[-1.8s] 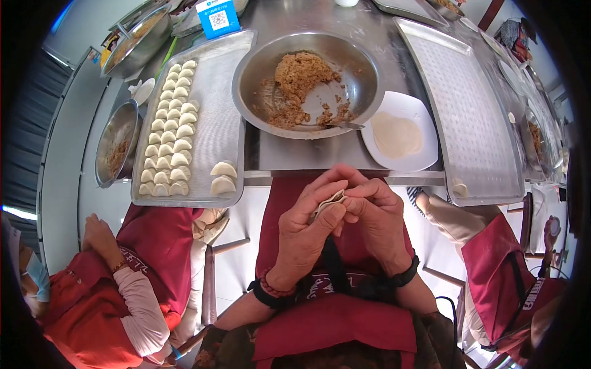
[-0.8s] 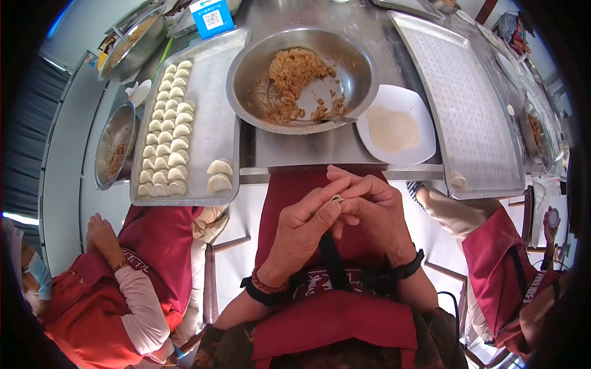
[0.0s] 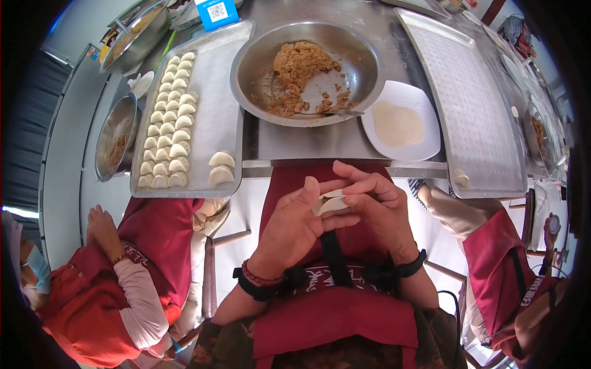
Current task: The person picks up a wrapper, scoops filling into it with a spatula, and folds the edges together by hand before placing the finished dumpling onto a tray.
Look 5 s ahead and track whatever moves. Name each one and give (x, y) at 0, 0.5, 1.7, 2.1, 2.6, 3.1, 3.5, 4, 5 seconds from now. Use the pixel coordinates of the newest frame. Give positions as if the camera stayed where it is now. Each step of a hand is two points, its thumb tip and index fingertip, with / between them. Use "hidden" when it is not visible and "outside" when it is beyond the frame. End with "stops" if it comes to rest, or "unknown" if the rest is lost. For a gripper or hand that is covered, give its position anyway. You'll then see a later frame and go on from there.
left hand: (306, 176)/(347, 183) (305, 181)/(343, 193) (301, 174)/(346, 188) (300, 173)/(347, 188) (294, 171)/(341, 182) (323, 185)/(342, 187) (306, 174)/(342, 183) (310, 176)/(341, 181) (311, 179)/(338, 184)
right hand: (349, 200)/(346, 191) (337, 212)/(330, 198) (332, 212)/(324, 194) (333, 211)/(327, 198) (335, 203)/(331, 188) (334, 203)/(334, 192) (334, 204)/(329, 193) (333, 201)/(334, 190) (334, 195)/(334, 187)

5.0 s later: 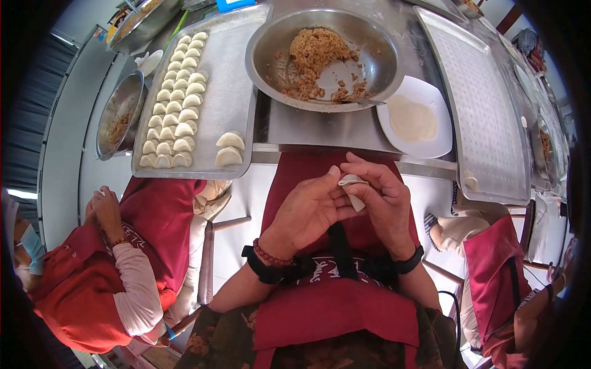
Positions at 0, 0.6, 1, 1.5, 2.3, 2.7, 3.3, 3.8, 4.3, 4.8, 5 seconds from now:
hand-folded dumpling: (353, 187) (354, 188) (351, 194) (354, 205) (350, 195) (347, 189) (346, 182) (354, 189) (369, 182) (378, 180) (373, 185)
left hand: (327, 166)/(354, 173) (333, 171)/(356, 183) (314, 158)/(360, 179) (315, 158)/(359, 173) (311, 157)/(357, 171) (309, 156)/(357, 168) (337, 166)/(351, 164) (342, 174)/(354, 167) (355, 169)/(376, 165) (354, 165)/(379, 159) (354, 166)/(379, 156)
right hand: (350, 184)/(351, 177) (347, 190)/(349, 176) (347, 192)/(345, 181) (346, 192)/(341, 185) (348, 194)/(343, 184) (350, 190)/(344, 181) (361, 183)/(356, 171) (364, 182)/(359, 173) (374, 185)/(373, 167) (377, 185)/(381, 156) (374, 196)/(377, 164)

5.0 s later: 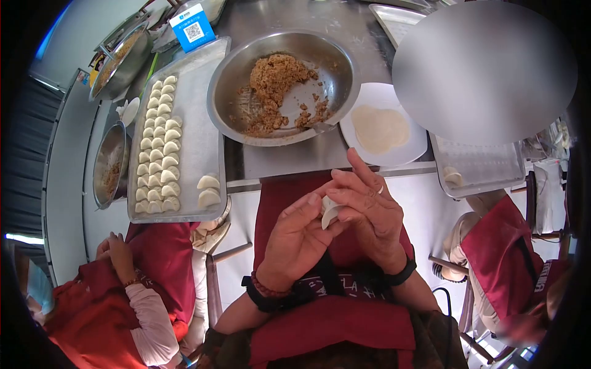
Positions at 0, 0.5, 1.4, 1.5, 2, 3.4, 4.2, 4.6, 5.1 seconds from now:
hand-folded dumpling: (331, 210) (331, 210) (326, 209) (324, 215) (328, 219) (447, 166) (448, 160) stops
left hand: (309, 196)/(336, 180) (309, 201)/(335, 183) (291, 187)/(329, 186) (294, 190)/(330, 192) (289, 188)/(329, 195) (323, 179)/(355, 190) (323, 186)/(351, 194) (317, 189)/(345, 196) (316, 191)/(342, 197)
right hand: (334, 221)/(332, 190) (331, 220)/(332, 205) (323, 229)/(323, 218) (322, 232)/(321, 225) (327, 227)/(320, 216) (448, 155)/(445, 153) (450, 141)/(450, 133) (375, 142)/(382, 121) (353, 127)/(360, 115)

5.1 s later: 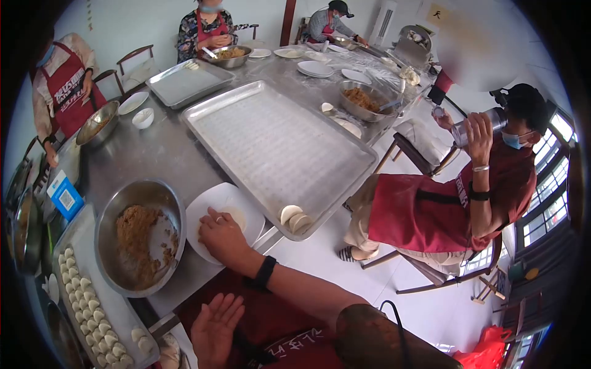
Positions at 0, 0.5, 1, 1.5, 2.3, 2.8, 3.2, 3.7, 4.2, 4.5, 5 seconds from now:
round dumpling wrapper: (231, 219) (214, 231) (225, 221) (202, 298) (175, 317) (171, 315) (163, 312) (151, 309) (148, 311) (151, 313) (159, 320)
flat metal spatula: (164, 269) (164, 269) (164, 269) (164, 269) (158, 272) (127, 259) (131, 272) (129, 276) (132, 277) (147, 300) (163, 329)
scoop of brown filling: hidden hidden hidden hidden hidden hidden (128, 282) (123, 286) (123, 291) (137, 308) (149, 322)
left hand: (200, 305)/(221, 298) (200, 307)/(219, 298) (199, 304)/(219, 294) (189, 308)/(198, 290) (160, 318)/(164, 304) (154, 316)/(160, 302) (145, 314)/(152, 299) (134, 311)/(139, 295) (130, 314)/(137, 297) (130, 319)/(136, 299) (137, 323)/(146, 312)
right hand: (203, 240)/(203, 228) (205, 224)/(207, 221) (235, 207)/(223, 206) (201, 287)/(198, 286) (168, 274)/(165, 263) (134, 256)/(132, 251) (139, 267)/(137, 263) (133, 265)/(132, 265) (143, 251)/(139, 254) (163, 277)/(159, 279) (204, 344)/(188, 344)

